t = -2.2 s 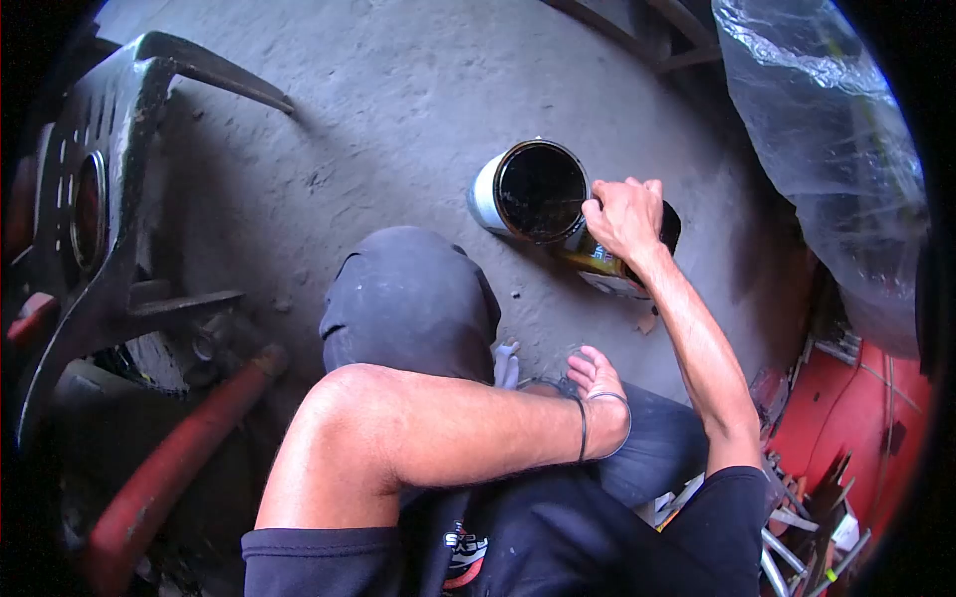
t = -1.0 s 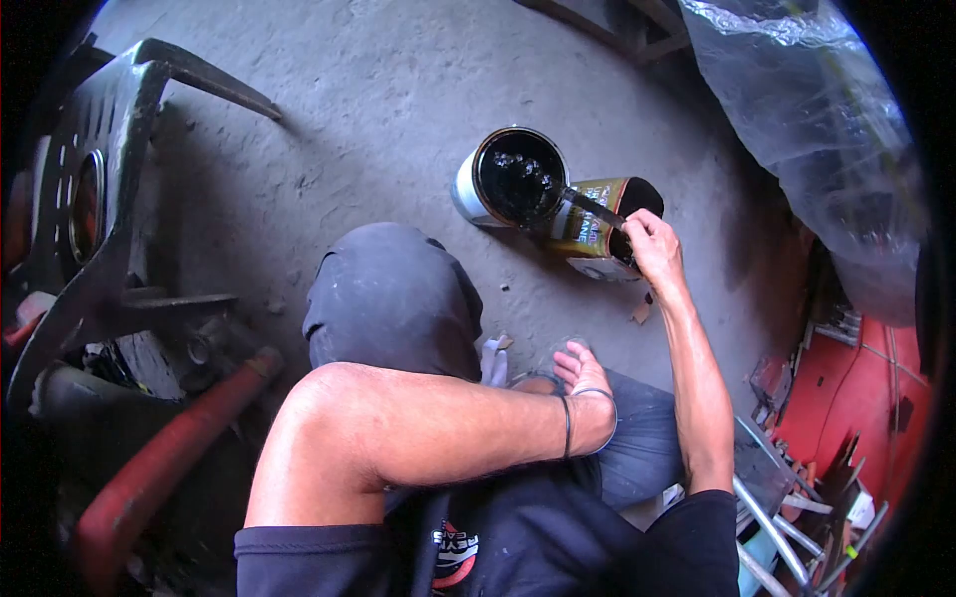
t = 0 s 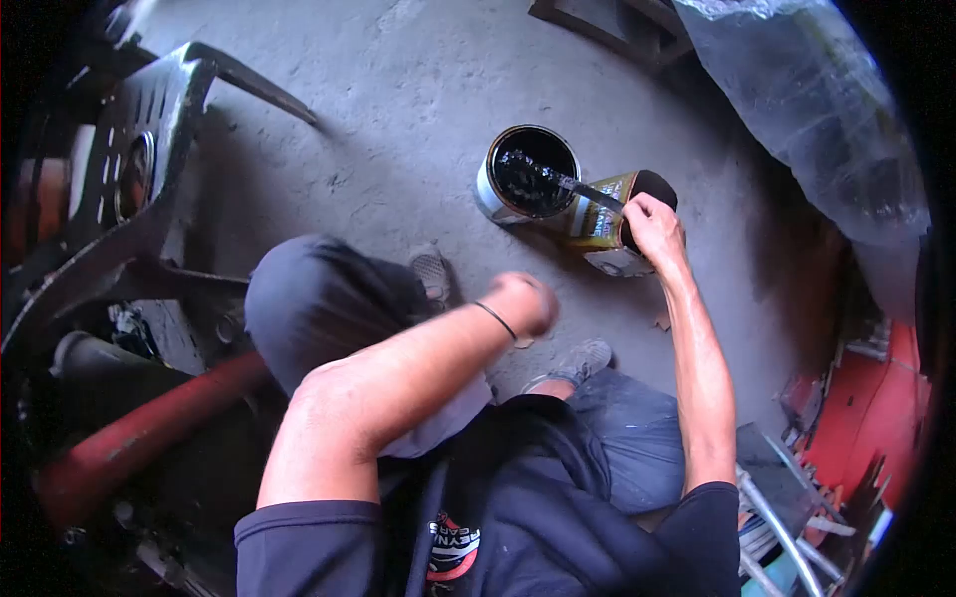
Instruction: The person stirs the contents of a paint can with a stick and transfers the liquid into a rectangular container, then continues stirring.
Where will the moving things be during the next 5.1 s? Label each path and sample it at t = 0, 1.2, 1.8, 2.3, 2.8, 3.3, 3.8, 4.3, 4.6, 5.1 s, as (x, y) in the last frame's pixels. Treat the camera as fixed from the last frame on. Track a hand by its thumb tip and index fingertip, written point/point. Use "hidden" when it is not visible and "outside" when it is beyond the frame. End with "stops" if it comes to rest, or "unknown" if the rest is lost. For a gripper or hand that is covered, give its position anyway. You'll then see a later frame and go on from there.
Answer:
flat dark stirring stick: (583, 190) (709, 260) (703, 269) (684, 256) (699, 282) (716, 298) (693, 250) (680, 261) (702, 283) (705, 212)
left hand: (532, 331)/(531, 317) (573, 303)/(564, 297) (586, 414)/(592, 393) (584, 417)/(599, 393) (568, 417)/(566, 399) (556, 419)/(561, 399) (568, 419)/(583, 395) (557, 416)/(568, 391) (557, 420)/(561, 400) (538, 423)/(546, 395)
right hand: (631, 203)/(631, 207) (739, 296)/(731, 298) (736, 300)/(737, 290) (719, 283)/(722, 269) (733, 322)/(736, 310) (751, 338)/(754, 325) (733, 290)/(730, 290) (716, 298)/(715, 302) (741, 321)/(742, 321) (764, 239)/(758, 225)

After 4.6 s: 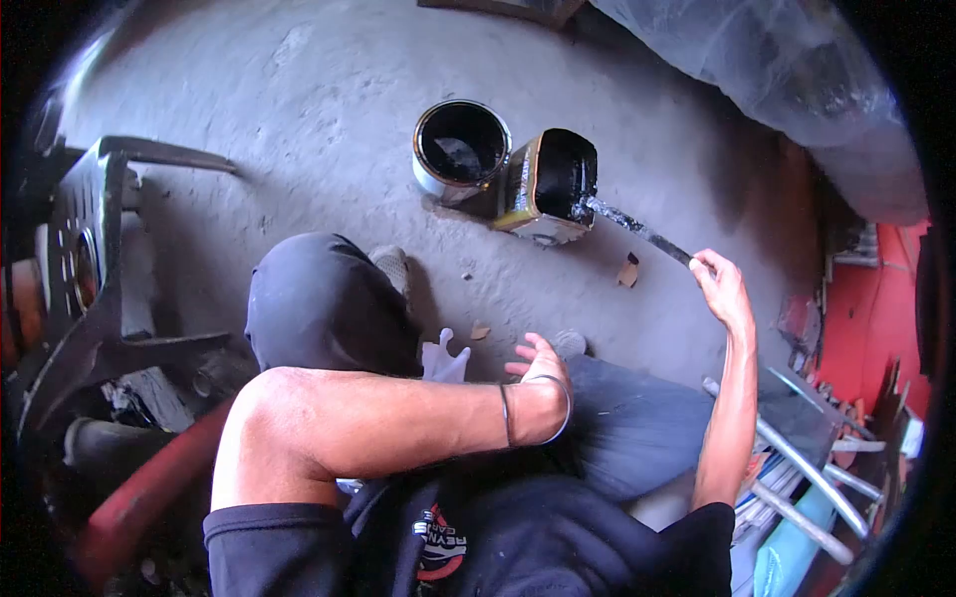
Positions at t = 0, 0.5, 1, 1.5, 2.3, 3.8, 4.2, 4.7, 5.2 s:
flat dark stirring stick: (642, 231) (615, 156) (597, 176) (584, 224) (580, 180) (576, 155) (568, 178) (589, 177) (580, 154)
left hand: (511, 408)/(513, 387) (485, 417)/(491, 387) (512, 419)/(522, 388) (509, 425)/(521, 394) (506, 420)/(507, 395) (514, 403)/(517, 377) (512, 405)/(513, 382) (522, 397)/(520, 375) (527, 385)/(534, 367)
right hand: (695, 263)/(698, 263) (691, 167)/(680, 153) (661, 198)/(641, 177) (639, 239)/(628, 227) (609, 179)/(604, 170) (599, 153)/(596, 148) (586, 178)/(583, 174) (612, 165)/(612, 165) (597, 155)/(592, 147)

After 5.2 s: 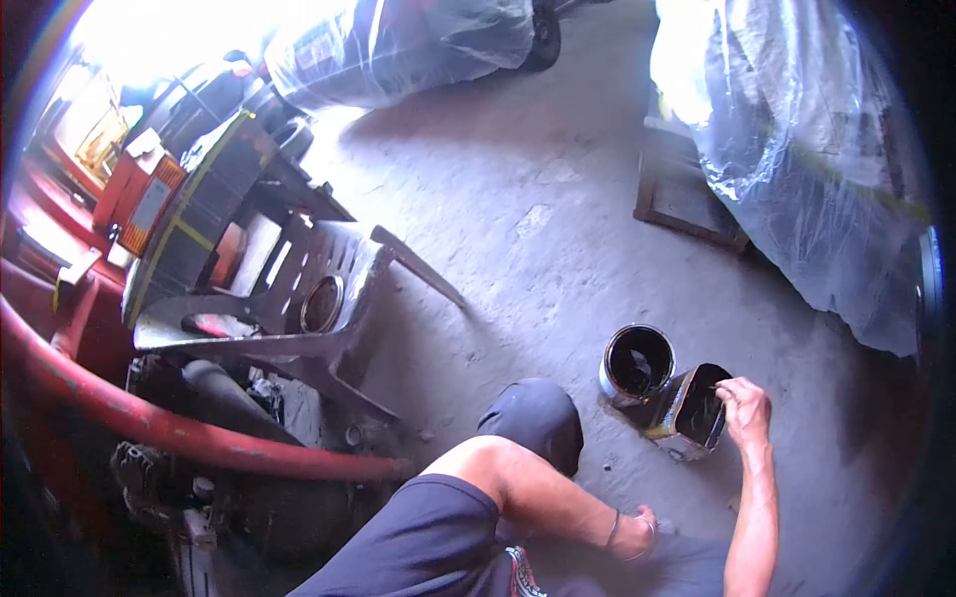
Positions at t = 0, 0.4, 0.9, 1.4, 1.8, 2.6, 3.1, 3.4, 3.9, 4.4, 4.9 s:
flat dark stirring stick: (713, 390) (700, 414) (720, 401) (709, 402) (700, 416) (696, 410) (708, 387) (701, 392) (695, 416) (699, 420) (712, 391)
left hand: (609, 558)/(621, 549) (611, 557)/(623, 546) (604, 558)/(619, 546) (595, 556)/(611, 543) (588, 563)/(602, 550) (587, 563)/(608, 548) (604, 550)/(620, 535) (600, 556)/(620, 542) unknown
right hand: (724, 392)/(723, 385) (708, 421)/(705, 413) (749, 392)/(747, 391) (721, 405)/(721, 401) (715, 414)/(714, 411) (709, 407)/(710, 404) (721, 389)/(720, 383) (714, 395)/(714, 390) (705, 416)/(705, 413) (714, 419)/(714, 416) (726, 392)/(725, 387)

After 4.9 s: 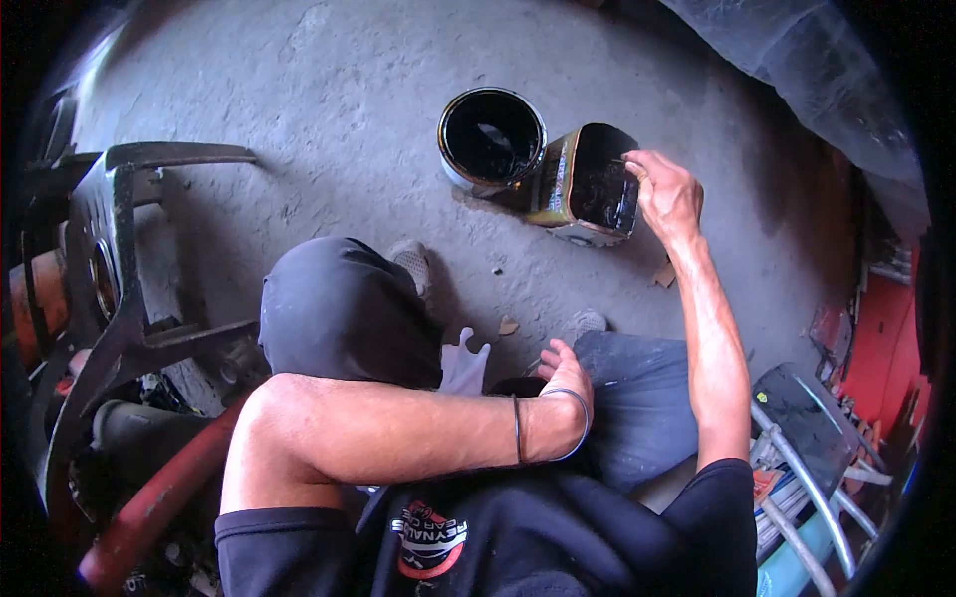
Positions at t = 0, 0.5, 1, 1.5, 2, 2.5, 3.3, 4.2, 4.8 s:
flat dark stirring stick: (615, 161) (611, 204) (615, 169) (592, 179) (635, 187) (616, 177) (621, 171) stops
left hand: (537, 416)/(548, 385) (528, 425)/(539, 397) (528, 428)/(538, 400) (516, 429)/(529, 398) (502, 363)/(506, 332) (316, 443)/(311, 401) (195, 337)/(193, 244) (654, 209)/(649, 179) (706, 259)/(695, 242)
right hand: (638, 162)/(633, 156) (625, 209)/(620, 203) (636, 171)/(635, 163) (605, 180)/(602, 169) (648, 191)/(645, 187) (633, 186)/(625, 187) (631, 175)/(627, 174) (665, 173)/(669, 159) (642, 186)/(638, 174)

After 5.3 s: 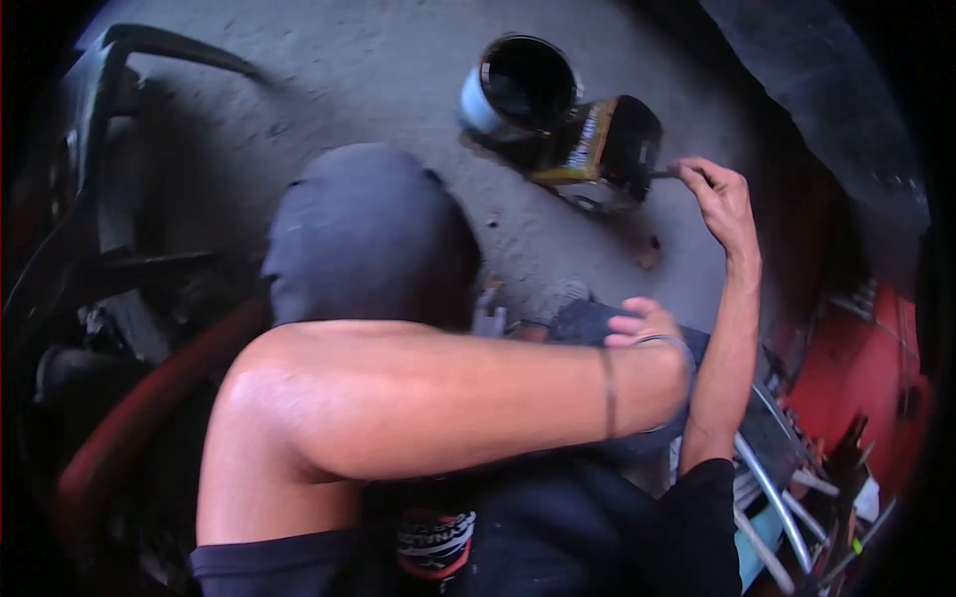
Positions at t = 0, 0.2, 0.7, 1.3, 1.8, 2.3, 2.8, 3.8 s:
flat dark stirring stick: (659, 175) (673, 152) (651, 152) (675, 144) (631, 142) (644, 156) (638, 137) (630, 148)
left hand: (595, 397)/(605, 369) (616, 418)/(640, 396) (614, 423)/(622, 419) (637, 439)/(642, 431) (625, 491)/(620, 479) (622, 491)/(617, 480) (613, 461)/(626, 446) (617, 430)/(625, 428)
right hand: (684, 171)/(677, 165) (698, 150)/(693, 145) (672, 156)/(665, 151) (703, 139)/(697, 135) (646, 150)/(638, 143) (667, 156)/(660, 155) (652, 140)/(648, 134) (643, 145)/(637, 140)

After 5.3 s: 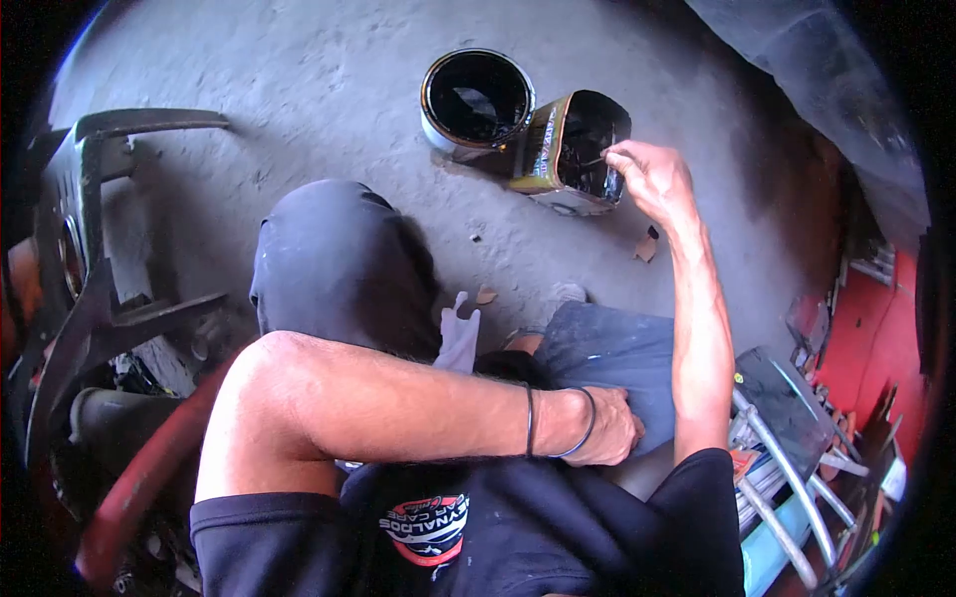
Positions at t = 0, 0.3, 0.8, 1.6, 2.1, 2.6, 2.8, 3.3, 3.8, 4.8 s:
flat dark stirring stick: (595, 161) (603, 130) (591, 160) (622, 120) (594, 139) (614, 146) (624, 136) (609, 132) (599, 165) (617, 154)
right hand: (616, 156)/(611, 155) (623, 131)/(619, 126) (607, 158)/(602, 152) (657, 117)/(650, 110) (611, 141)/(604, 134) (633, 144)/(629, 139) (656, 124)/(653, 120) (627, 134)/(624, 128) (620, 160)/(617, 156) (639, 156)/(633, 150)

